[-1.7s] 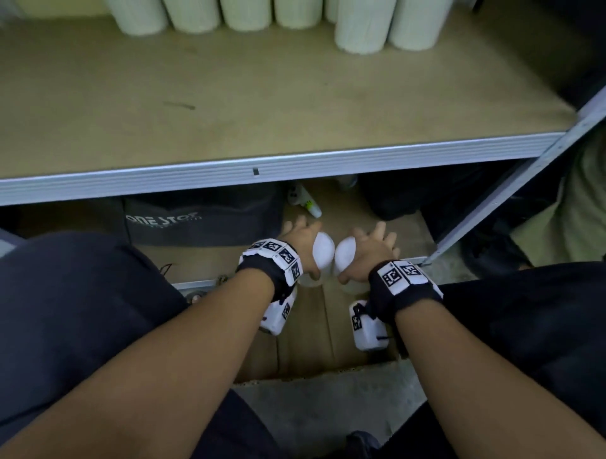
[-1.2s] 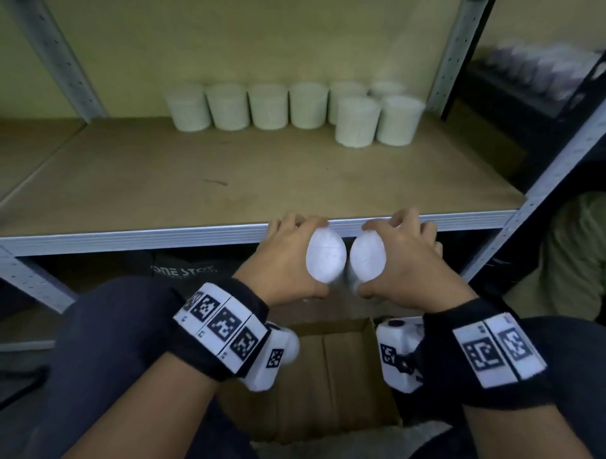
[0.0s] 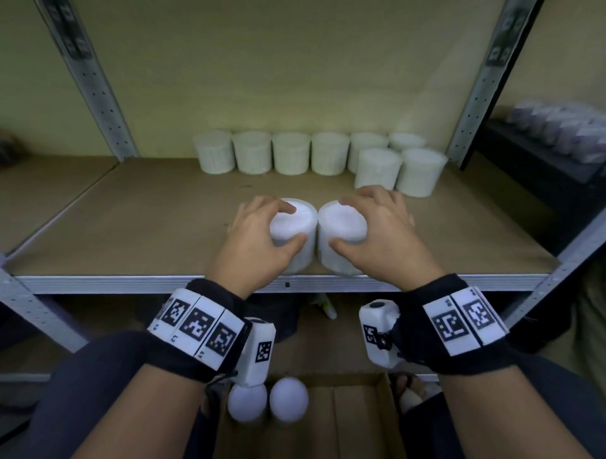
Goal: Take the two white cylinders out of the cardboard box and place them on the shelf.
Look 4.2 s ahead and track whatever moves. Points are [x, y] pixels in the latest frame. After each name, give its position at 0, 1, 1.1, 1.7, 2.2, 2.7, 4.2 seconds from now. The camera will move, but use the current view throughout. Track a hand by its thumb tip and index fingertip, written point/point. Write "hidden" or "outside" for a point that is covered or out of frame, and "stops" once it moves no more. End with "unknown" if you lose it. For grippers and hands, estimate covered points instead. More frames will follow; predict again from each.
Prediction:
white cylindrical tub: [294, 235] [296, 203] [297, 197] [299, 173] [297, 168] [289, 170] [289, 170]
white cylindrical tub: [342, 237] [335, 204] [335, 198] [332, 173] [328, 168] [333, 170] [333, 170]
white cylindrical tub: [247, 402] [247, 402] [247, 402] [247, 402] [247, 402] [247, 402] [260, 398]
left hand: [304, 234]/[296, 212] [286, 193]/[297, 194] [286, 186]/[299, 188] [291, 164]/[300, 166] [289, 158]/[296, 159] [282, 191]/[282, 171] [249, 413]/[254, 382]
right hand: [333, 238]/[339, 200] [342, 193]/[337, 195] [340, 189]/[337, 190] [338, 166]/[338, 168] [334, 160]/[334, 162] [326, 184]/[321, 179] [275, 410]/[279, 378]

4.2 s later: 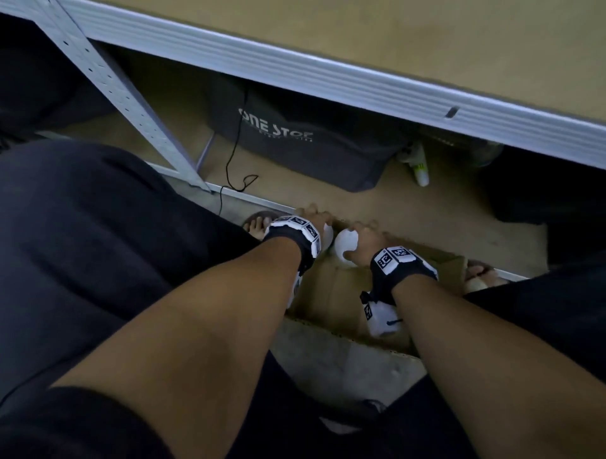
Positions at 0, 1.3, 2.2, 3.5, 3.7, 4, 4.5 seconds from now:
white cylindrical tub: [324, 237] [326, 238] [380, 145] outside outside outside outside
white cylindrical tub: [347, 246] [358, 245] [449, 167] [563, 16] [560, 15] outside outside
left hand: [318, 249]/[325, 223] [321, 253]/[333, 217] [404, 196]/[420, 71] outside outside outside outside
right hand: [345, 255]/[352, 227] [354, 266]/[359, 230] [448, 209]/[475, 116] outside outside outside outside

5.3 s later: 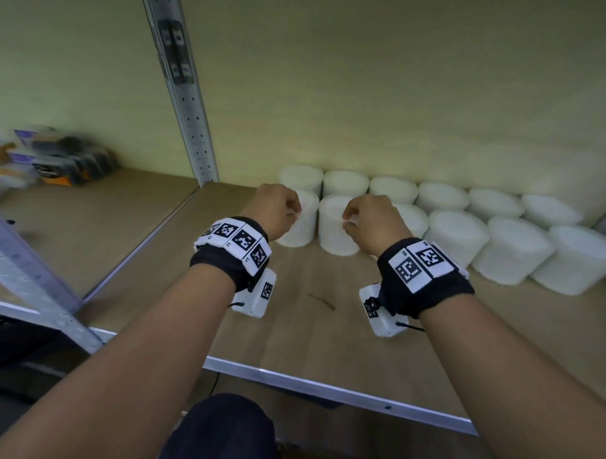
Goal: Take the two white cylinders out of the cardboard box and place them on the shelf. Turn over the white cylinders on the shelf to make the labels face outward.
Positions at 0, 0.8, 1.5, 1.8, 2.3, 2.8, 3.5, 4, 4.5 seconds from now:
white cylindrical tub: [511, 250] [511, 250] [524, 255] stops
left hand: [294, 210]/[297, 209] [420, 204]/[418, 196] [552, 243]/[528, 225] [550, 243]/[525, 226] stops
right hand: [348, 219]/[345, 214] [474, 217]/[473, 207] [584, 242]/[594, 242] [586, 243]/[597, 240] outside/[586, 234] [574, 246]/[586, 237] [570, 242]/[593, 237] [596, 253]/[564, 237] [566, 241]/[592, 235]

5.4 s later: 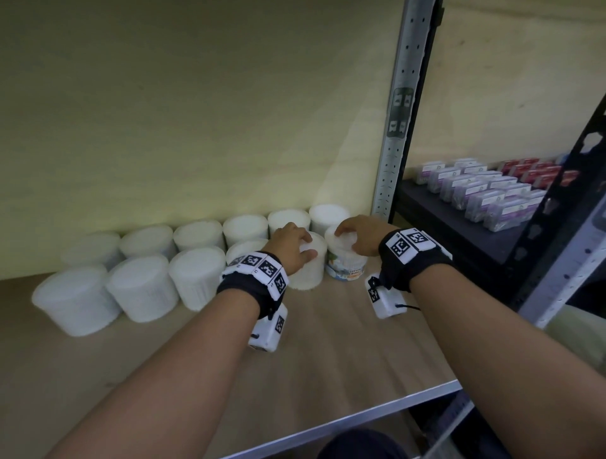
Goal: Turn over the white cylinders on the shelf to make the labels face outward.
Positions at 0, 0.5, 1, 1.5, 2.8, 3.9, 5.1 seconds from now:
white cylindrical tub: [308, 262] [306, 262] [306, 263] [309, 264] [309, 263] [323, 295] [341, 349]
white cylindrical tub: [346, 254] [346, 254] [346, 254] [346, 254] [347, 255] [367, 290] [395, 369]
left hand: [316, 251]/[308, 239] [305, 241]/[304, 228] [310, 253]/[309, 233] [320, 245]/[298, 239] [316, 249]/[307, 234] [340, 280]/[318, 267] [336, 317]/[311, 302]
right hand: [357, 245]/[336, 233] [356, 246]/[336, 233] [355, 245]/[339, 228] [355, 245]/[339, 229] [352, 245]/[339, 228] [374, 277]/[359, 256] [383, 308]/[370, 276]

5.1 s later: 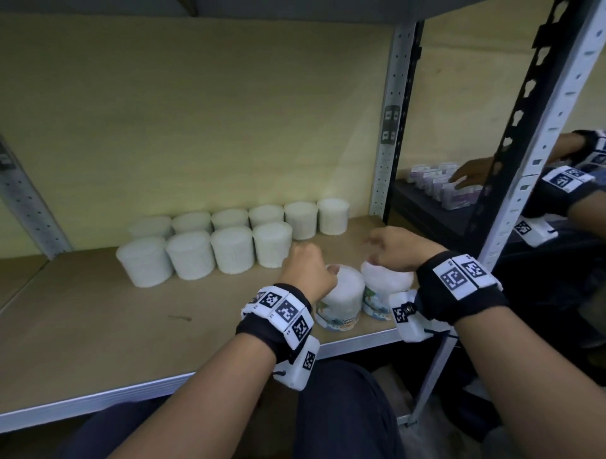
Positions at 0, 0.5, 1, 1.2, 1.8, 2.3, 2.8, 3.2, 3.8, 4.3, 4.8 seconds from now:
left hand: [335, 264]/[318, 257] [240, 234]/[231, 222] [246, 235]/[235, 226] stops
right hand: [369, 260]/[362, 241] [280, 219]/[285, 212] [269, 235]/[282, 220] [269, 235]/[283, 228] [278, 226]/[266, 218] [262, 235]/[278, 224] [275, 235]/[264, 221] [264, 228]/[273, 219] [266, 238]/[272, 221] [276, 236]/[264, 220] [276, 236]/[264, 219]

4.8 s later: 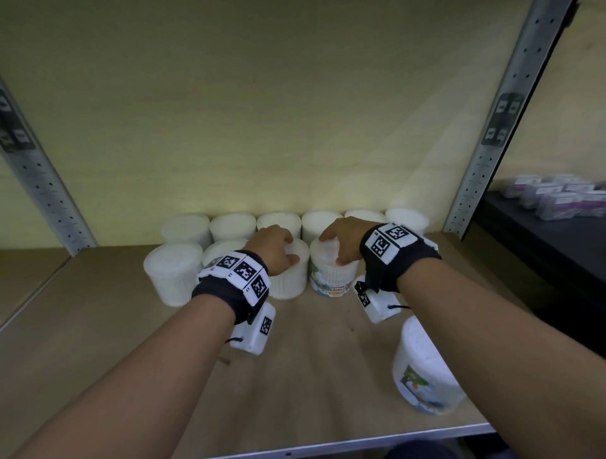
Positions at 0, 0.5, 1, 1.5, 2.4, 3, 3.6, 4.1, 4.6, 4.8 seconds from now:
white cylindrical tub: [290, 270] [287, 269] [289, 270] [285, 270] [286, 270] [286, 270] [288, 282] [287, 323] [287, 369] [289, 382]
white cylindrical tub: [332, 268] [333, 267] [333, 267] [332, 268] [333, 268] [333, 268] [334, 282] [341, 321] [355, 367] [361, 379]
left hand: [298, 255]/[289, 236] [299, 250]/[293, 230] [304, 253]/[284, 237] [286, 260]/[298, 239] [288, 258]/[295, 237] [292, 252]/[294, 236] [298, 266]/[292, 245] [299, 304]/[293, 277] [304, 348]/[297, 316] [309, 360]/[300, 326]
right hand: [339, 258]/[322, 233] [340, 257]/[322, 233] [339, 257]/[322, 233] [340, 257]/[321, 233] [340, 256]/[322, 233] [340, 257]/[321, 233] [341, 269]/[323, 244] [352, 309]/[330, 277] [368, 360]/[336, 314] [372, 368]/[340, 323]

